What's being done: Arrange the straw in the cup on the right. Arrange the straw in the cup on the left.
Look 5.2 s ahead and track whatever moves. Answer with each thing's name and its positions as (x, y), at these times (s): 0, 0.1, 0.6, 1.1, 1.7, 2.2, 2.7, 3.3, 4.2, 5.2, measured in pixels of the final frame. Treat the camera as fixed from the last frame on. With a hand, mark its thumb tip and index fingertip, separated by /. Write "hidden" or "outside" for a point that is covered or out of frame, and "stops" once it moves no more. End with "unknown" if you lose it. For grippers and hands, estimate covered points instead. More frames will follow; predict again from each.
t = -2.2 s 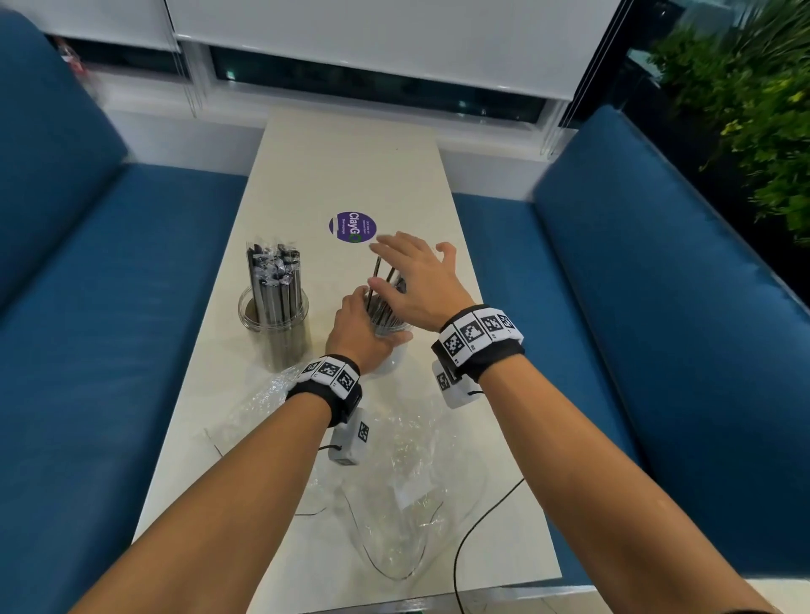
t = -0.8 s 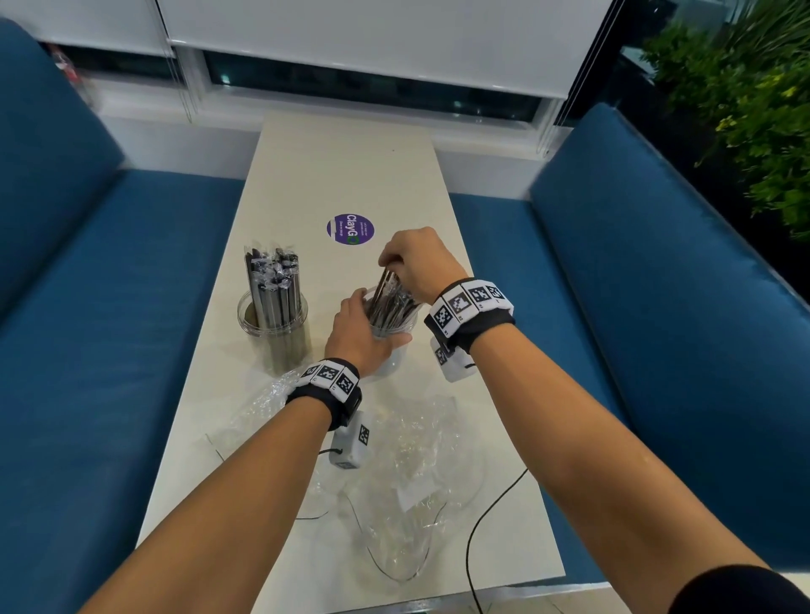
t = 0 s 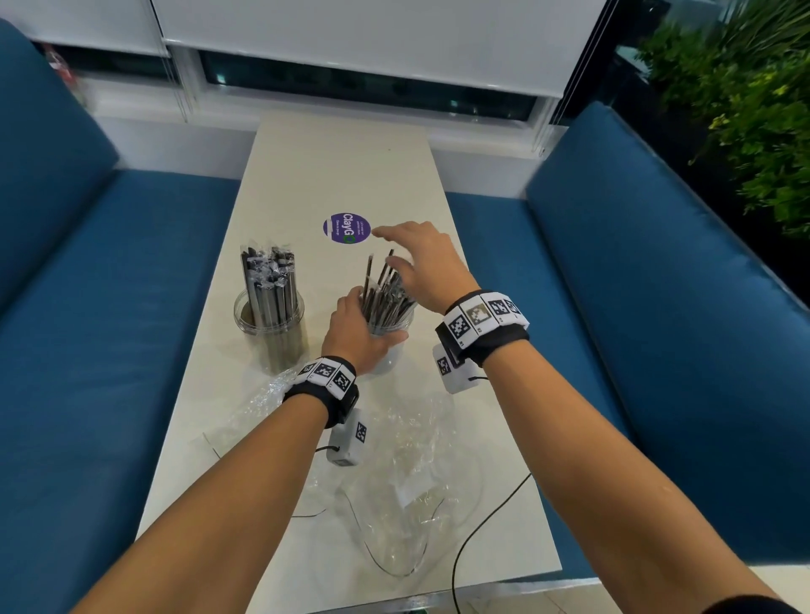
left hand: (405, 332)/(363, 295) (405, 331)/(361, 293) (405, 331)/(359, 291) (405, 332)/(360, 295) (404, 333)/(358, 292) (408, 337)/(341, 281) (244, 297)/(230, 272) (285, 332)/(250, 292) (295, 329)/(245, 294) (296, 327)/(242, 292)
right hand: (393, 256)/(376, 233) (376, 265)/(358, 246) (386, 268)/(378, 270) (396, 255)/(381, 267) (383, 304)/(399, 254) (384, 291)/(412, 245) (284, 271)/(280, 243) (248, 322)/(265, 278) (218, 280)/(234, 235) (275, 309)/(254, 267)

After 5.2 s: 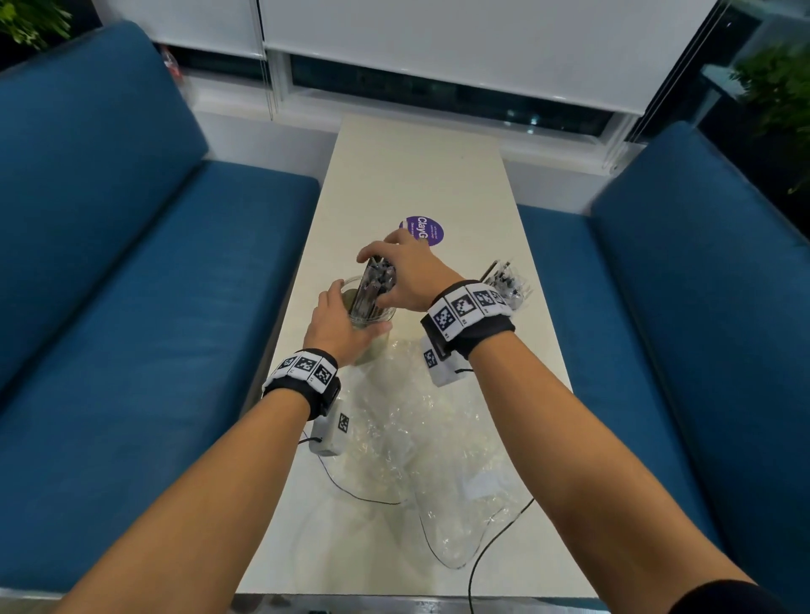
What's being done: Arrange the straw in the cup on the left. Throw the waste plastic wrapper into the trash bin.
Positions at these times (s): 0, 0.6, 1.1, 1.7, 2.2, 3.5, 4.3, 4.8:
clear plastic wrapper: (462, 487) (462, 487) (441, 500) (456, 422) (463, 413) (401, 395) (381, 385) (393, 404)
clear plastic wrapper: (377, 418) (377, 418) (377, 418) (377, 418) (360, 442) (403, 412) (383, 406) (393, 438)
left hand: (390, 322)/(339, 283) (376, 321)/(318, 285) (459, 449)/(464, 434) (472, 433)/(480, 408) (409, 416)/(425, 424) (400, 406)/(384, 381) (372, 386)/(357, 362) (403, 383)/(402, 379)
right hand: (380, 302)/(363, 261) (437, 287)/(433, 276) (462, 515)/(469, 468) (489, 457)/(486, 410) (476, 420)/(487, 417) (439, 405)/(418, 382) (401, 442)/(406, 390) (397, 454)/(398, 432)

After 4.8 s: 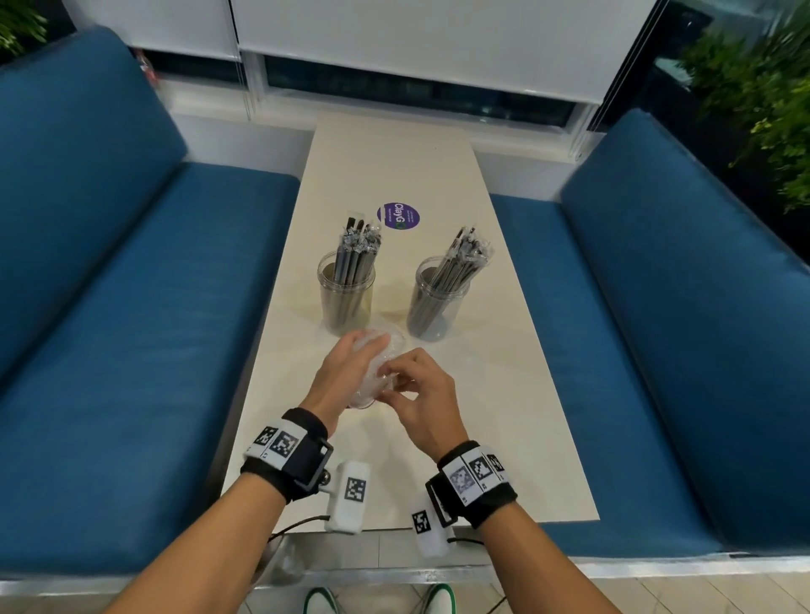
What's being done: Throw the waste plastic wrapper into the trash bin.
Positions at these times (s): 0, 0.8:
clear plastic wrapper: (377, 367) (354, 398)
clear plastic wrapper: (371, 362) (342, 390)
left hand: (381, 329)/(380, 330) (347, 386)/(337, 370)
right hand: (379, 394)/(379, 373) (397, 402)/(390, 394)

